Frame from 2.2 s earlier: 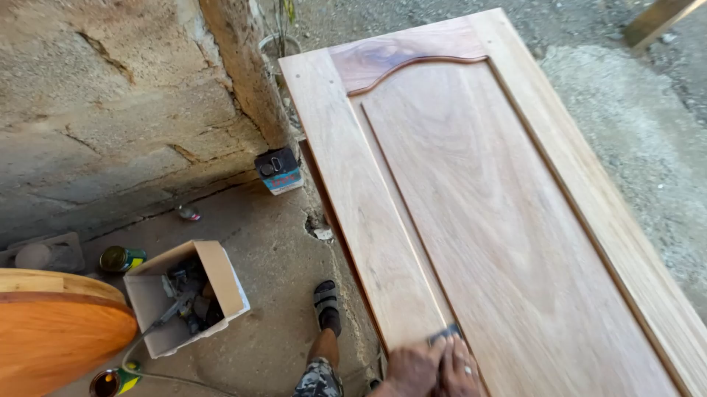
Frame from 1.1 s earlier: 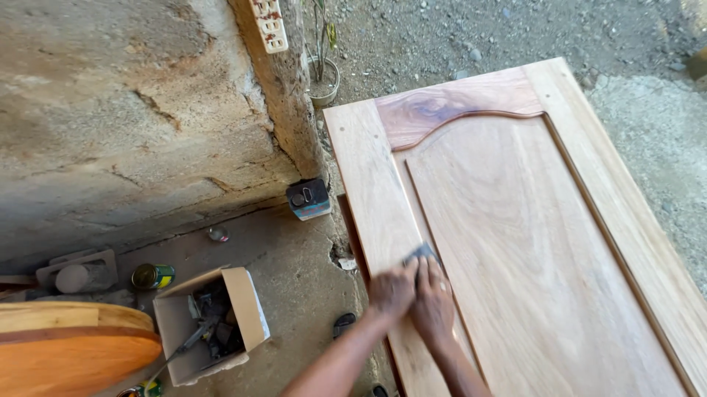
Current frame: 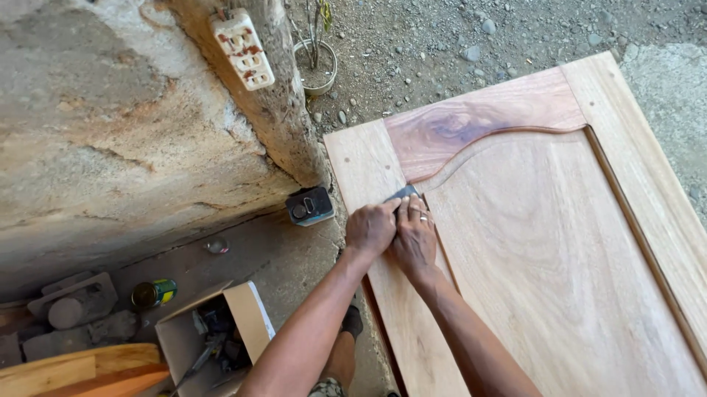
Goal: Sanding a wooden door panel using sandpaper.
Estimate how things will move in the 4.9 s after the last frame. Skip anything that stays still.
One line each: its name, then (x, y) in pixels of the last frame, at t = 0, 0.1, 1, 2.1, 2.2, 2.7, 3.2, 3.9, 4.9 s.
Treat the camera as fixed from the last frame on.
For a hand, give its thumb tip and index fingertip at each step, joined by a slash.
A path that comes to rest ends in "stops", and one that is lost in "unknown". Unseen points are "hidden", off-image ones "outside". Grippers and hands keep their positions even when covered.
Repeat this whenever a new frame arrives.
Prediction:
dark gray folded sandpaper: (403, 196) (401, 202) (390, 245) (416, 392) (411, 366) (352, 146) (379, 194) (407, 216) (402, 248)
left hand: (395, 204)/(396, 203) (395, 215)/(395, 215) (379, 268)/(378, 253) outside outside/(399, 375) (340, 170)/(341, 158) (367, 213)/(367, 205) (395, 238)/(392, 226) (393, 273)/(390, 256)
right hand: (400, 220)/(408, 196) (401, 232)/(407, 206) (388, 279)/(390, 248) outside/(417, 394) (405, 388)/(409, 365) (349, 177)/(352, 150) (379, 229)/(378, 197) (402, 251)/(405, 220) (402, 281)/(401, 255)

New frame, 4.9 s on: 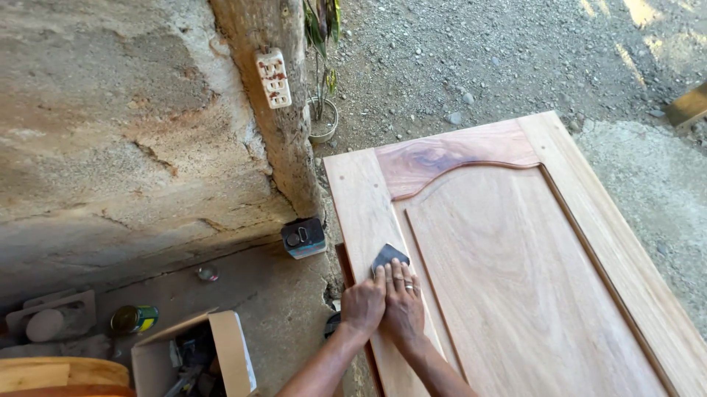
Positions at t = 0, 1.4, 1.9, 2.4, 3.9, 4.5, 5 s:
dark gray folded sandpaper: (389, 259) (391, 281) (377, 161) (373, 197) (369, 243) (379, 278) (354, 163)
left hand: (380, 280)/(378, 265) (382, 307)/(379, 291) (368, 173)/(366, 172) (364, 211)/(360, 210) (358, 266)/(356, 249) (366, 296)/(365, 284) (342, 177)/(343, 169)
right hand: (388, 290)/(388, 266) (383, 316)/(386, 288) (374, 185)/(376, 163) (371, 224)/(371, 200) (371, 278)/(368, 249) (380, 313)/(376, 284) (351, 189)/(353, 166)

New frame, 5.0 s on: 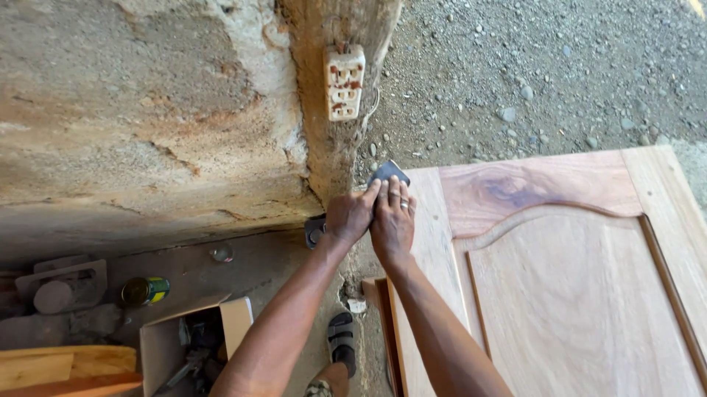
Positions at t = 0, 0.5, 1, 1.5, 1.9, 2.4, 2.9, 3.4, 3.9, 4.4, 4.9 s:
dark gray folded sandpaper: (389, 176) outside (439, 337) (426, 223) (457, 370) outside (439, 323) (433, 303) outside outside (434, 217)
left hand: (374, 192)/(376, 180) outside/(419, 386) (427, 356)/(421, 348) (405, 230)/(411, 220) (431, 372)/(442, 355) outside (423, 322)/(431, 310) (405, 309)/(418, 291) outside outside/(450, 387) (407, 229)/(418, 215)
right hand: (382, 205)/(388, 180) outside (427, 365)/(441, 344) (409, 240)/(421, 223) (433, 392)/(454, 373) outside (417, 332)/(434, 320) (413, 322)/(433, 304) outside outside (413, 239)/(432, 221)

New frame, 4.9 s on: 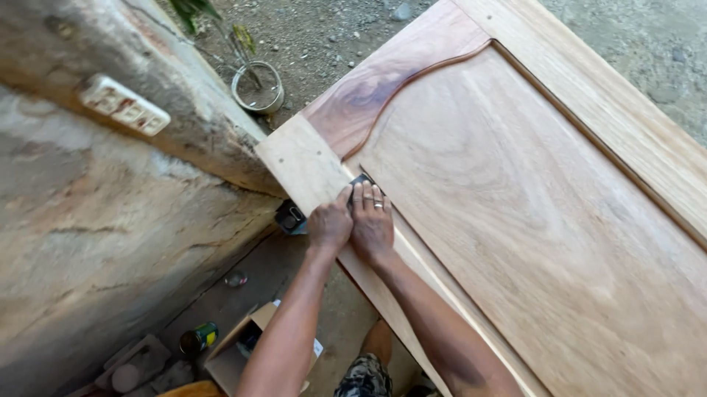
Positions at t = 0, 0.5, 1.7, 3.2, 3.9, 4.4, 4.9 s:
dark gray folded sandpaper: (360, 184) (477, 319) (362, 192) (328, 180) (324, 189) (317, 185) (312, 175)
left hand: (344, 208)/(348, 190) (462, 350)/(458, 324) (351, 219)/(352, 196) (308, 189)/(314, 174) (321, 201)/(309, 190) (312, 200)/(302, 184) (307, 188)/(307, 170)
right hand: (355, 212)/(360, 188) (478, 353)/(474, 323) (362, 214)/(363, 190) (363, 349)/(357, 341) unknown

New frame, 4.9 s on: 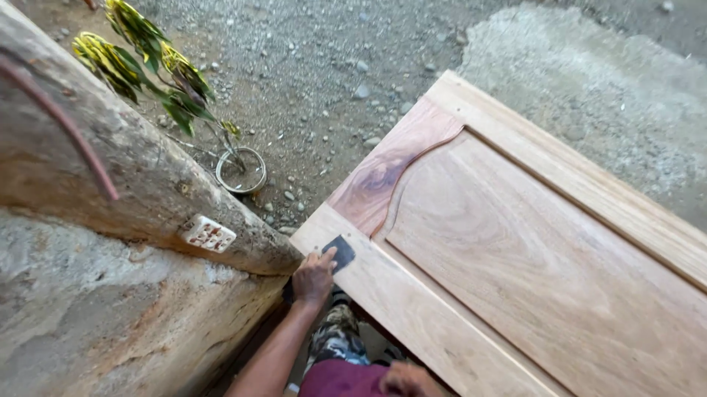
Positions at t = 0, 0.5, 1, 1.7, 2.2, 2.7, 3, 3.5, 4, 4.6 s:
dark gray folded sandpaper: (338, 253) (385, 193) (367, 220) (347, 243) (412, 152) (367, 222) (433, 143) (378, 200) (438, 143) (434, 146)
left hand: (335, 265)/(333, 249) (377, 198)/(379, 188) (370, 232)/(360, 216) (353, 249)/(347, 233) (411, 165)/(403, 153) (369, 235)/(362, 218) (430, 160)/(424, 147) (381, 213)/(374, 200) (432, 156)/(428, 149) (427, 158)/(422, 154)
right hand: (387, 379)/(386, 385) (476, 240)/(504, 237) (472, 226)/(504, 227) (474, 230)/(511, 235) (471, 229)/(508, 234) stops

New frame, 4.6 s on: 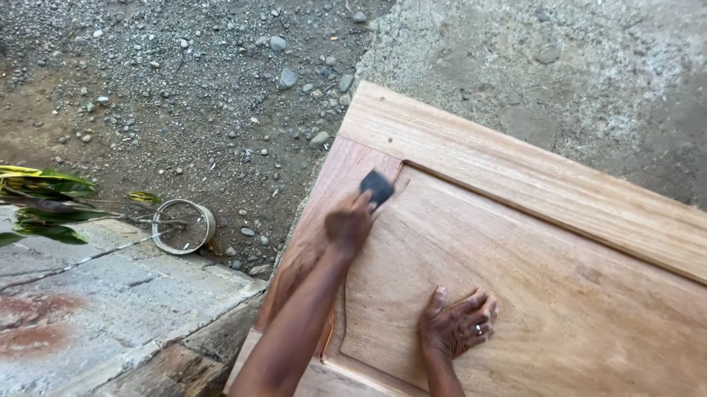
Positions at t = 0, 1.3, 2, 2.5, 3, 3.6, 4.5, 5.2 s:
dark gray folded sandpaper: (377, 187) (350, 224) (346, 228) (395, 173) (395, 165) (381, 186) (397, 167) (358, 218)
left hand: (371, 206)/(365, 201) (348, 237)/(343, 226) (347, 239)/(341, 229) (387, 187)/(386, 185) (391, 178)/(387, 176) (378, 199)/(373, 196) (389, 181)/(385, 181) (355, 232)/(351, 215)

